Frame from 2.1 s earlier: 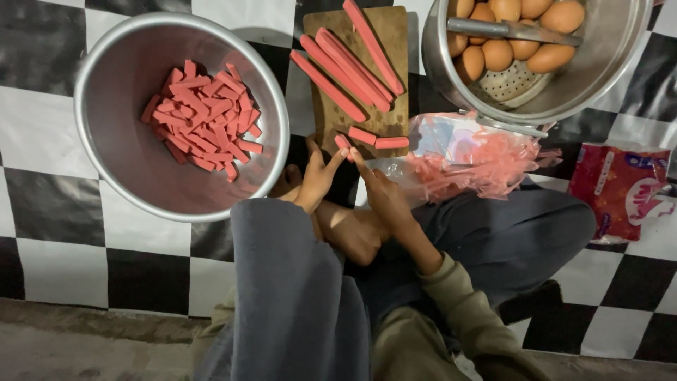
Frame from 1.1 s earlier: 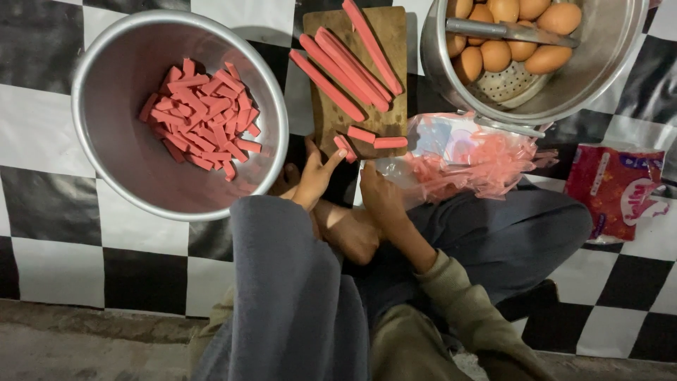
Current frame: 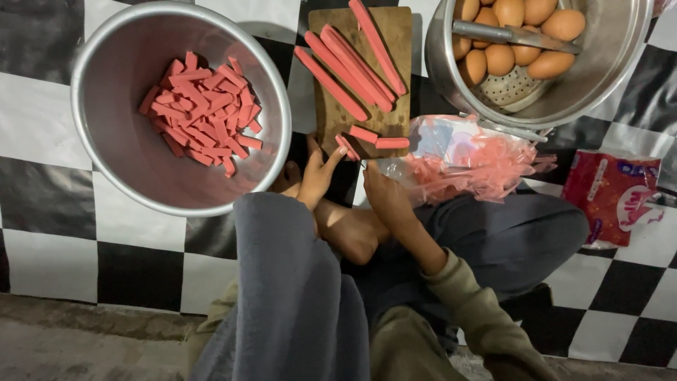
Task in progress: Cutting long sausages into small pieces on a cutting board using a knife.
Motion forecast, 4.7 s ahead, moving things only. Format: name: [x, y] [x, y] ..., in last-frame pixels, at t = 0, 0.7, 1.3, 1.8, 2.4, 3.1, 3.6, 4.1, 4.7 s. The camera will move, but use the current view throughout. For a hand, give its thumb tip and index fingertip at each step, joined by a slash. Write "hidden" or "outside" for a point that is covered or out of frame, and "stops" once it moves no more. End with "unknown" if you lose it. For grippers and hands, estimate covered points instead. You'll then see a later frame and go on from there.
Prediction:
small knife with red handle: [359, 160] [363, 160] [357, 167] [354, 159] [401, 150] [404, 154] [399, 155] [370, 156] [362, 161]
short pink sausage piece: [364, 134] [364, 134] [364, 134] [364, 134] [364, 134] [364, 134] [362, 133] [345, 139] [349, 139]
left hand: [356, 135]/[340, 143] [357, 140]/[316, 133] [346, 142]/[336, 137] [326, 134]/[340, 129] [351, 145]/[348, 141] [233, 103]/[216, 86] [356, 138]/[355, 127] [358, 152]/[336, 131] [357, 160]/[338, 129]
right hand: [366, 172]/[372, 172] [361, 172]/[369, 176] [358, 178]/[365, 185] [360, 177]/[355, 185] [405, 159]/[386, 168] [408, 158]/[390, 166] [405, 161]/[386, 169] [371, 172]/[373, 181] [361, 180]/[371, 187]

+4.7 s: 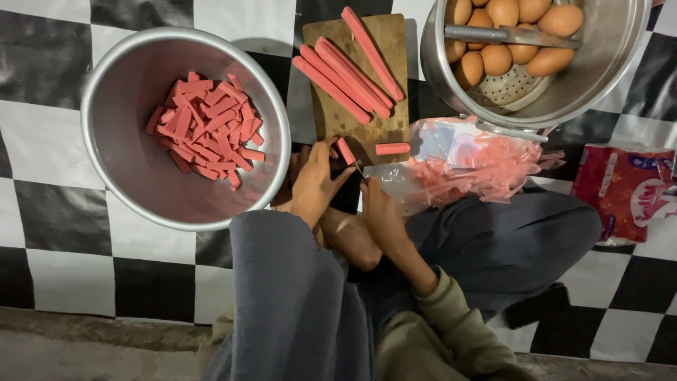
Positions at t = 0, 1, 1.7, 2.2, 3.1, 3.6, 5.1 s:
small knife with red handle: [360, 170] [359, 171] [357, 169] [357, 174] [354, 173] [354, 174] [402, 165]
left hand: [354, 170]/[333, 141] [350, 168]/[337, 144] [349, 170]/[336, 146] [351, 170]/[335, 144] [350, 169]/[334, 145] [350, 170]/[334, 145] [341, 152]/[336, 146]
right hand: [360, 189]/[371, 195] [362, 185]/[368, 186] [359, 183]/[365, 188] [358, 189]/[368, 196] [355, 188]/[363, 184] [354, 185]/[363, 187] [396, 191]/[403, 176]

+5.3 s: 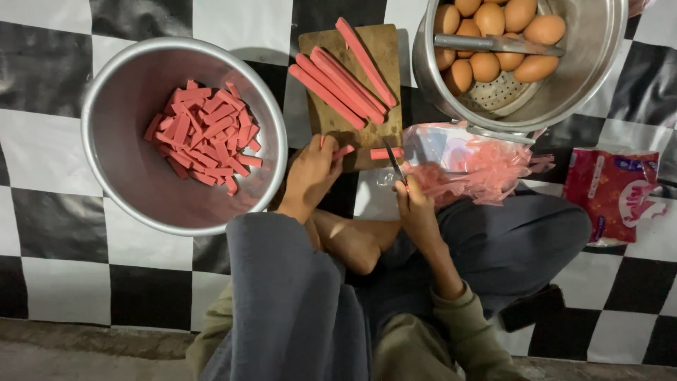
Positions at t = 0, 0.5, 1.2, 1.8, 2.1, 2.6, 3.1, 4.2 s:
small knife with red handle: [397, 167] [403, 168] [416, 164] [377, 165] [369, 170] [365, 163] [362, 162] [359, 160]
short pink sausage piece: [385, 153] [385, 153] [376, 146] [350, 154] stops
left hand: [339, 156]/[330, 150] [223, 141]/[196, 126] [372, 157]/[368, 141] [355, 164]/[346, 142] [352, 159]/[334, 140] stops
right hand: [395, 192]/[399, 179] [403, 188]/[404, 183] [412, 181]/[410, 180] [375, 182]/[381, 186] [369, 185]/[378, 193] [370, 178]/[373, 180] [368, 176]/[371, 166] [361, 171]/[365, 163]

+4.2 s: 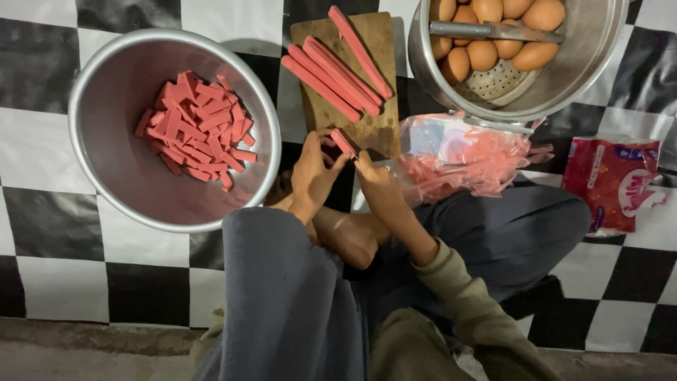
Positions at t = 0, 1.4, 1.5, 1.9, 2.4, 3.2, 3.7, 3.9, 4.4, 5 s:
right hand: [356, 165]/[361, 157] [361, 177]/[368, 179] [360, 176]/[370, 180] [360, 175]/[369, 178] [358, 175]/[367, 174] [356, 170]/[362, 163] [356, 168]/[363, 161] [354, 169]/[363, 163] [351, 166]/[362, 162] [357, 170]/[368, 171]

